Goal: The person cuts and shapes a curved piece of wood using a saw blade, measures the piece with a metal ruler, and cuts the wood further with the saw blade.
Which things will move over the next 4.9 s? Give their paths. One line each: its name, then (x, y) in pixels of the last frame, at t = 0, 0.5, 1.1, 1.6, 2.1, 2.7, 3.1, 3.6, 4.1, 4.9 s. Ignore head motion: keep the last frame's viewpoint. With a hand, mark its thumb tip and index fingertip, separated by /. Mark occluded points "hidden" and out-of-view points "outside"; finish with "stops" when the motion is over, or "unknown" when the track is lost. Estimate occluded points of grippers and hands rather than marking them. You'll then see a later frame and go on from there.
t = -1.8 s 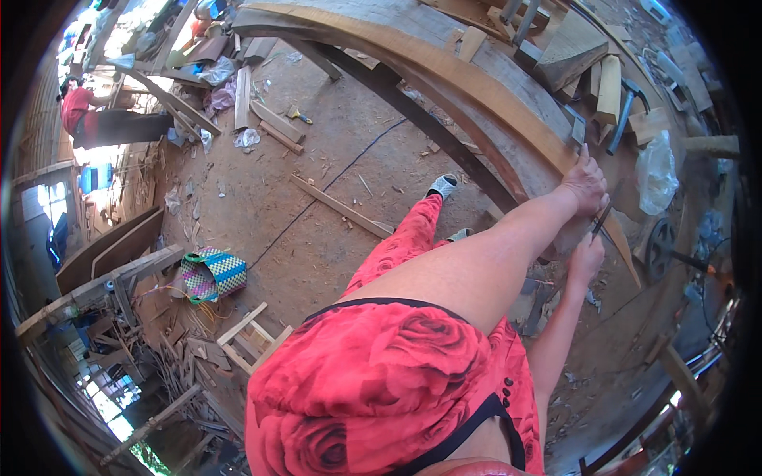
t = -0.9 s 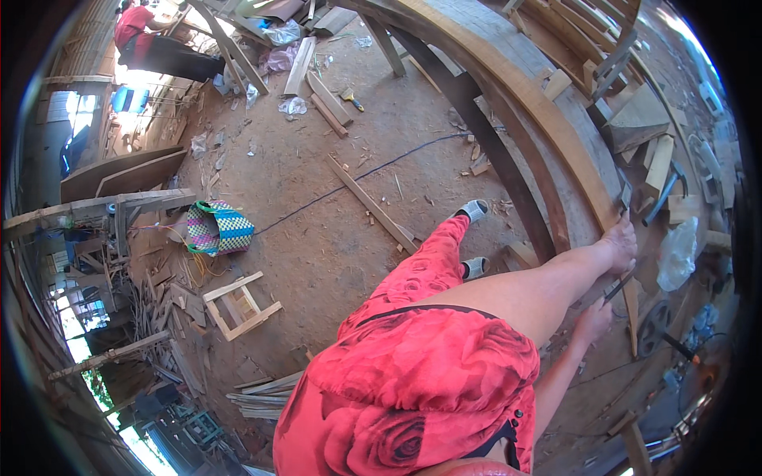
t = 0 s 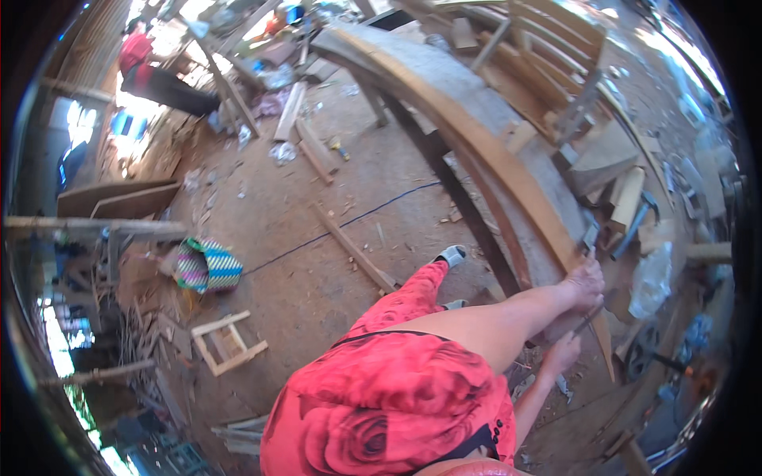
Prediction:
long curved wooden piece: (512, 174) (512, 177) (511, 177) (503, 173) (515, 189) (534, 210) stops
thin metal saw blade: (588, 320) (579, 325) (572, 330) (560, 350) (580, 323) (577, 318) (584, 312) (597, 301) stops
right hand: (568, 326)/(564, 333) (557, 342)/(552, 349) (552, 348)/(546, 356) (540, 367)/(533, 375) (564, 339)/(558, 345) (558, 334)/(555, 339) (566, 326)/(561, 334) (575, 319)/(571, 326) stops

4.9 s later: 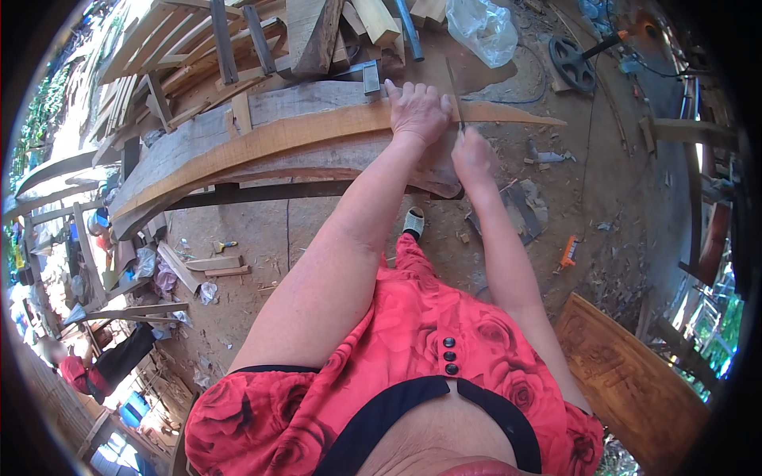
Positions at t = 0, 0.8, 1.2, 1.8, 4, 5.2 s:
thin metal saw blade: (457, 105) (458, 135) (461, 144) (457, 104) (457, 107) (459, 128)
right hand: (460, 141)/(464, 147) (460, 158)/(465, 164) (460, 168)/(465, 175) (460, 139)/(465, 147) (460, 141)/(465, 148) (461, 156)/(467, 166)

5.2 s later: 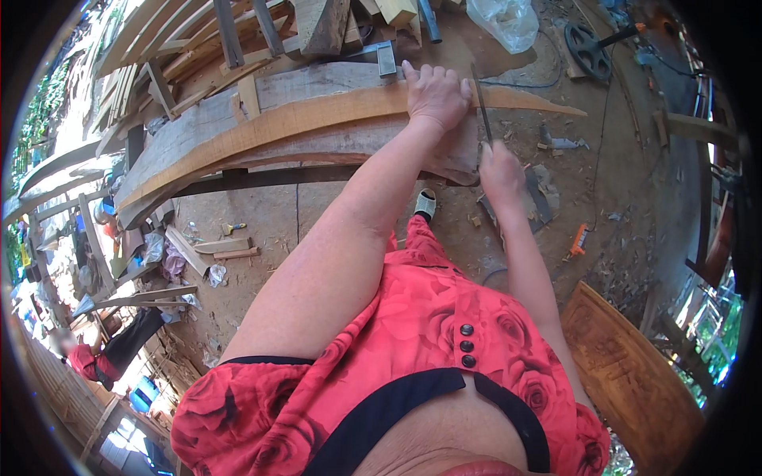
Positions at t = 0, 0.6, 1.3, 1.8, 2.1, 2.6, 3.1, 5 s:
thin metal saw blade: (485, 117) (482, 89) (485, 108) (481, 91) (486, 128) (484, 97) (482, 84) (486, 129)
right hand: (485, 146)/(490, 156) (484, 129)/(489, 138) (485, 139)/(490, 147) (485, 126)/(490, 134) (484, 156)/(488, 164) (485, 133)/(489, 142) (484, 117)/(489, 124) (483, 153)/(488, 159)

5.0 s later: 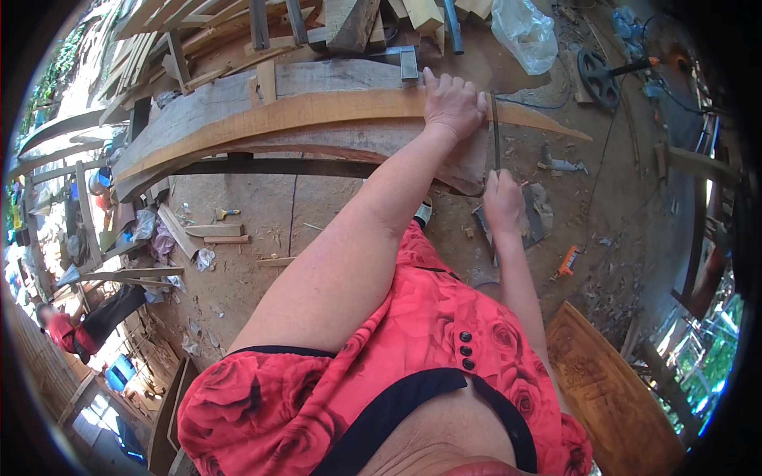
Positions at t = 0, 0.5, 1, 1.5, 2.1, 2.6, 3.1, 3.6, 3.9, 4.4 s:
long curved wooden piece: (350, 105) (352, 103) (358, 101) (356, 103) (354, 102) (361, 102) (368, 114) (370, 122) (369, 119) (367, 132)
thin metal saw blade: (497, 143) (498, 128) (501, 108) (498, 103) (499, 165) (516, 218) (530, 158) (500, 132) (498, 132) (492, 140)
left hand: (481, 96)/(466, 92) (485, 97)/(470, 93) (487, 97)/(473, 93) (487, 97)/(472, 93) (483, 96)/(468, 92) (482, 115)/(471, 89) (481, 121)/(476, 104) (481, 122)/(478, 111) (477, 125)/(481, 110) (477, 140)/(484, 114)
right hand: (491, 165)/(495, 172) (494, 155)/(497, 162) (497, 138)/(500, 147) (495, 137)/(498, 147) (500, 197)/(502, 204) (509, 244)/(508, 250) (523, 193)/(522, 199) (500, 168)/(502, 175) (497, 168)/(499, 174) (492, 173)/(494, 178)

